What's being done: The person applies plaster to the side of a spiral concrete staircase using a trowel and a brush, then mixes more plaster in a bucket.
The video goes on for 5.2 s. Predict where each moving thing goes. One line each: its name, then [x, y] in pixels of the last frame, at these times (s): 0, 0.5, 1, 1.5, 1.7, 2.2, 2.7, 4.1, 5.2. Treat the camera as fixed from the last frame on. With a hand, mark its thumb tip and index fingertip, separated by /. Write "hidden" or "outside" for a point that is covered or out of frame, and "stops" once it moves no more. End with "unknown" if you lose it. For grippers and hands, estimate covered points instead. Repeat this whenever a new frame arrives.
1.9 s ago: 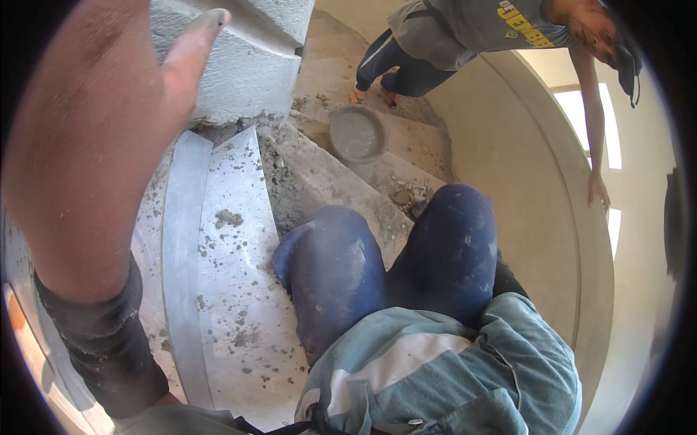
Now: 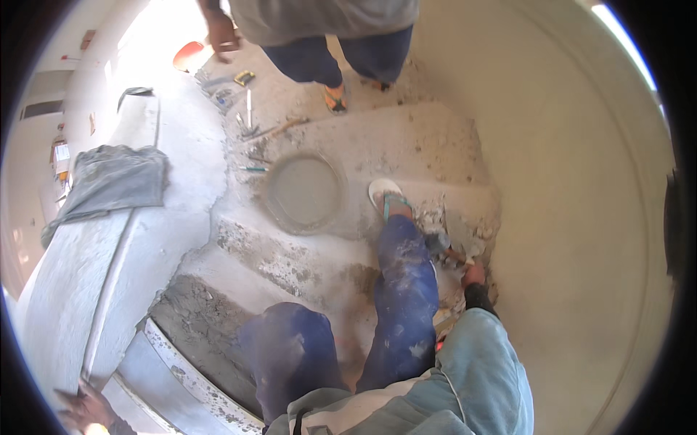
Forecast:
pointed trowel with wooden handle: [463, 239] [506, 252] [530, 226] [418, 138] [398, 114] [339, 163] [292, 142] outside [317, 375]
round plaster bucket: [303, 192] [303, 192] [303, 192] [303, 192] [303, 192] [303, 192] [303, 192] [325, 321] [306, 378]
left hand: [79, 368]/[52, 376] [104, 377]/[66, 375] outside outside outside [344, 412]/[329, 410] [381, 405]/[368, 410] [350, 406]/[333, 402] [353, 413]/[351, 392]
right hand: [471, 271]/[471, 268] [503, 259]/[510, 249] [529, 228]/[521, 223] [471, 157]/[465, 153] [458, 133]/[458, 134] [388, 166]/[377, 149] [319, 152]/[317, 147] outside [320, 378]/[317, 363]

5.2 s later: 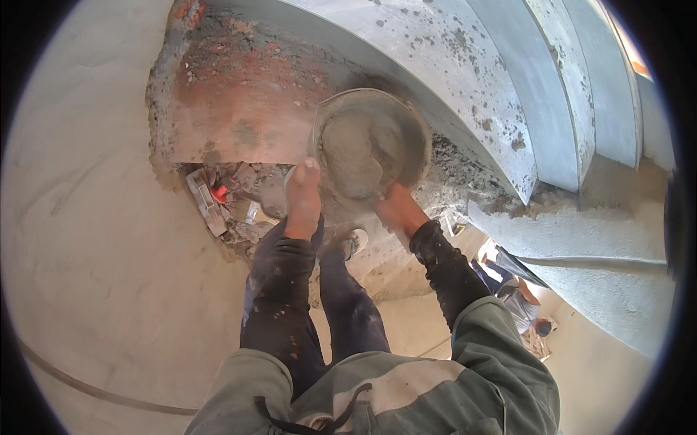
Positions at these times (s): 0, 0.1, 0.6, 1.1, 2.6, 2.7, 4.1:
pointed trowel with wooden handle: [370, 179] [371, 190] [413, 210] [566, 244] [514, 213] [514, 214] [532, 219]
left hand: [302, 159]/[313, 162] [296, 156]/[307, 157] [289, 154]/[296, 152] [283, 171]/[287, 162] [352, 257]/[346, 242] stops
right hand: [378, 206]/[380, 203] [380, 209]/[380, 201] [429, 265]/[432, 257] [563, 258]/[556, 266] [511, 230]/[507, 237] [510, 232]/[507, 238] [520, 240]/[517, 245]

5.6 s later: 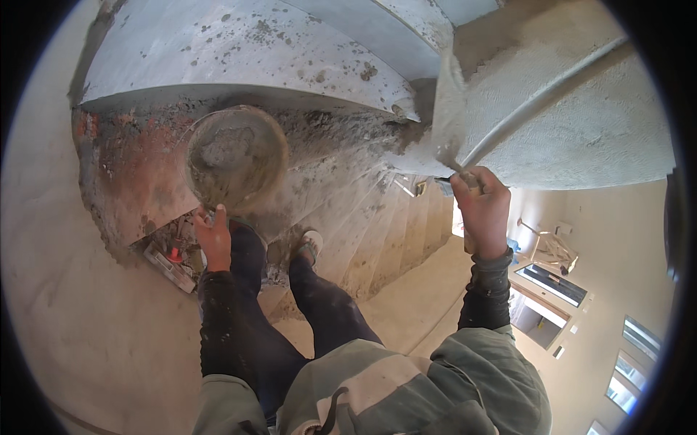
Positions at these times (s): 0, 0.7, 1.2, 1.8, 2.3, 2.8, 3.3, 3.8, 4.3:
pointed trowel with wooden handle: [450, 130] [423, 130] [422, 133] [436, 152] [377, 244] [356, 154] [359, 125] [367, 135] [369, 127]
left hand: [219, 205]/[202, 205] [200, 214]/[188, 212] [204, 286]/[183, 271] [210, 280]/[192, 266] [184, 193]/[167, 173] [292, 46]/[265, 23] [308, 27]/[281, 8] [311, 25]/[281, 6] [310, 24]/[280, 2]
right hand: [455, 181]/[461, 180] [396, 162]/[403, 160] [397, 150]/[406, 153] [417, 168]/[428, 166] [389, 221]/[393, 217] [358, 132]/[364, 127] [357, 107]/[363, 102] [363, 109]/[370, 105] [364, 103]/[369, 98]

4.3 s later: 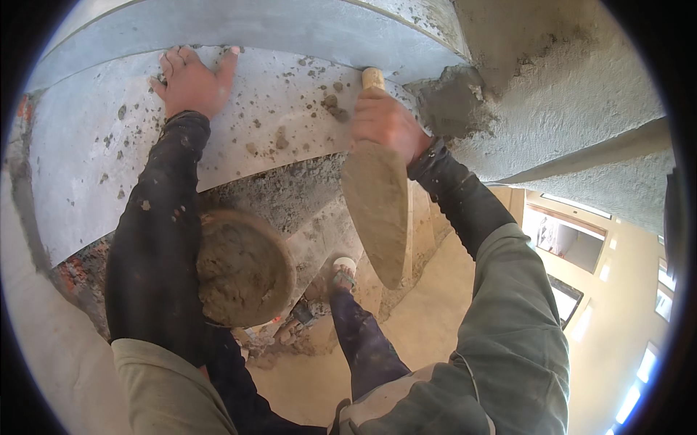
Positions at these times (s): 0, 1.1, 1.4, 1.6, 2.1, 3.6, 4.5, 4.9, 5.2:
pointed trowel with wooden handle: [376, 190] [376, 156] [424, 175] [454, 167] [483, 191] [406, 263] [458, 159] [494, 174] [453, 199]
left hand: [233, 56]/[181, 48] [228, 54]/[181, 50] [223, 60]/[191, 55] [210, 99]/[199, 87] [273, 382]/[246, 357] [356, 369]/[336, 353] [356, 363]/[341, 348] [357, 360]/[340, 348] [344, 339]/[322, 309]
right hand: [357, 155]/[361, 145] [371, 186]/[377, 175] [403, 202]/[416, 202] [432, 187]/[439, 193] [457, 215]/[461, 214] [426, 276]/[425, 276] [431, 199]/[448, 187] [465, 214]/[478, 198] [424, 261]/[439, 243]

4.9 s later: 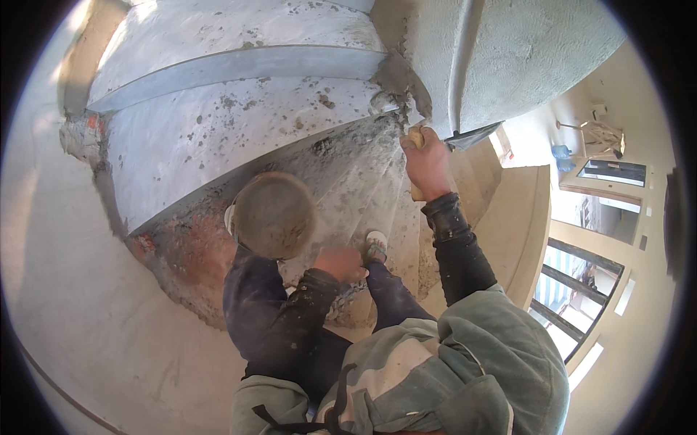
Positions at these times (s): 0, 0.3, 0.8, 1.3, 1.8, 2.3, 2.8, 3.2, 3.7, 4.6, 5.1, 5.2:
pointed trowel with wooden handle: [420, 112] [403, 136] [368, 147] [359, 118] [357, 116] [400, 119] [399, 111] [396, 110] [390, 107] [410, 106] [413, 93] [412, 89]
left hand: [363, 272]/[352, 266] [348, 246]/[334, 229] [236, 109]/[247, 119] [234, 86]/[263, 78] [245, 81]/[274, 74] [245, 80]/[273, 74] [248, 78]/[271, 81] stops
right hand: [405, 140]/[419, 132] [392, 179]/[404, 169] [371, 165]/[364, 170] [377, 120]/[357, 125] [372, 126]/[357, 131] [376, 160]/[390, 151] [377, 145]/[393, 136] [371, 142]/[385, 139] [362, 134]/[379, 128] [397, 141]/[408, 129] [408, 129]/[418, 120] [410, 127]/[418, 118]

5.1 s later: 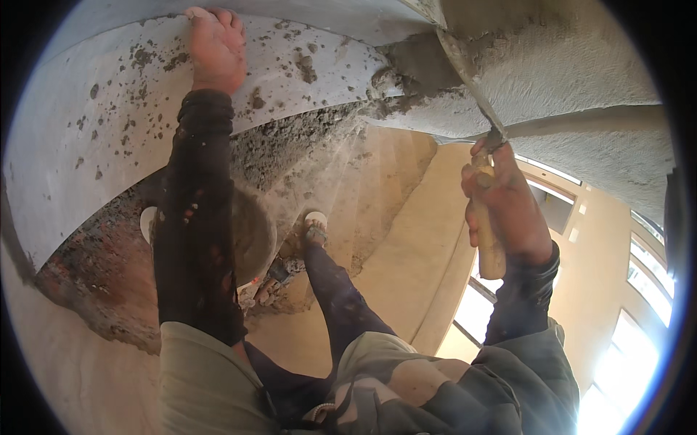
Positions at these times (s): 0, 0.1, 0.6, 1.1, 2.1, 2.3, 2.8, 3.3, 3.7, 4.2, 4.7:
pointed trowel with wooden handle: [487, 117] [492, 115] [503, 113] [505, 105] [502, 114] [495, 116] [503, 116] [497, 114] [449, 194] [426, 116] [423, 111]
left hand: [187, 10]/[216, 18] [188, 9]/[217, 15] [192, 11]/[208, 4] [190, 24]/outside [204, 11]/[231, 5] [204, 11]/[232, 4] [199, 13]/[225, 5] [189, 21]/[223, 5] [196, 12]/[226, 11] [193, 12]/[219, 20] [194, 7]/[215, 22]
right hand: [470, 174]/[474, 153] [477, 175]/[479, 154] [495, 173]/[493, 151] [502, 169]/[502, 148] [489, 171]/[488, 151] [476, 176]/[479, 154] [492, 187]/[489, 156] [477, 191]/[477, 171] [433, 250]/[437, 232] [421, 170]/[417, 160] [422, 158]/[415, 159]

